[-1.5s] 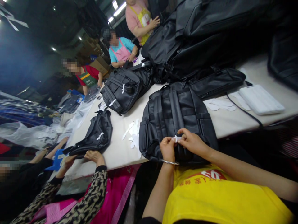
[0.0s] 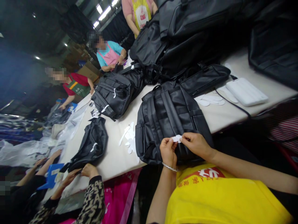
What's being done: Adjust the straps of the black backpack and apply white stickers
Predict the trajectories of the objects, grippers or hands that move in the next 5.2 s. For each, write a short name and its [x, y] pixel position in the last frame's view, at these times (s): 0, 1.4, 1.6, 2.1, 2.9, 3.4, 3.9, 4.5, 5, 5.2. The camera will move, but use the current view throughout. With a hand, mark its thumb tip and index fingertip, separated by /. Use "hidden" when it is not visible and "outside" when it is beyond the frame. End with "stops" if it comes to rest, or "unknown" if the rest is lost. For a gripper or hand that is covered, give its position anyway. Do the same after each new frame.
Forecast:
black backpack: [171, 124] [171, 124] [173, 127] [174, 129] [168, 132] [166, 135] [167, 131] [164, 135] [166, 130] [167, 130]
left hand: [172, 138]/[172, 140] [165, 142]/[161, 140] [159, 148]/[154, 144] [157, 129]/[154, 127] [142, 121]/[147, 123] [148, 133]/[143, 122] [149, 135]/[150, 140] [145, 143]/[156, 143] [151, 132]/[153, 137] [149, 132]/[152, 138]
right hand: [181, 138]/[185, 143] [182, 140]/[185, 143] [188, 146]/[188, 135] [172, 134]/[170, 129] [146, 113]/[148, 110] [156, 103]/[162, 102] [153, 99]/[161, 99] [154, 115]/[157, 113] [160, 145]/[162, 145] [158, 145]/[161, 146]

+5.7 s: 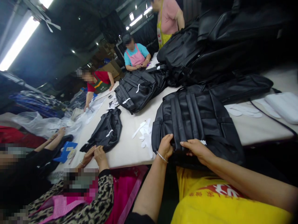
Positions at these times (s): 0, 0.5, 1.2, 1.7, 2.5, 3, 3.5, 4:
black backpack: [195, 128] [194, 128] [191, 127] [190, 127] [190, 127] [199, 123] [202, 126] [196, 126]
left hand: [174, 134]/[177, 135] [170, 148]/[173, 150] [180, 131]/[180, 130] [176, 131]/[178, 131] [182, 132]/[180, 134] [178, 130]/[177, 130] [172, 132]/[176, 134] [180, 133]/[181, 135]
right hand: [180, 143]/[183, 148] [186, 127]/[186, 129] [185, 136]/[189, 141] [183, 136]/[187, 142] [182, 137]/[187, 143] [176, 137]/[181, 143] [183, 134]/[179, 133] [192, 127]/[187, 128]

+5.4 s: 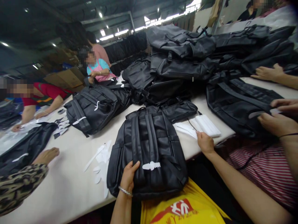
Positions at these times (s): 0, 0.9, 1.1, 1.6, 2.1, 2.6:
black backpack: [147, 152] [147, 152] [148, 153] [149, 153] [156, 151] [157, 150]
white sticker strip: hidden hidden hidden [187, 133] [160, 146] [120, 158]
left hand: [140, 162]/[141, 160] [141, 162]/[141, 160] [140, 162]/[141, 160] [140, 162]/[141, 160] [127, 159]/[129, 163] [127, 161]/[131, 164]
right hand: [197, 133]/[199, 138] [197, 133]/[196, 136] [182, 148]/[180, 150] [192, 143]/[191, 139] [169, 150]/[168, 153] [130, 158]/[130, 161]

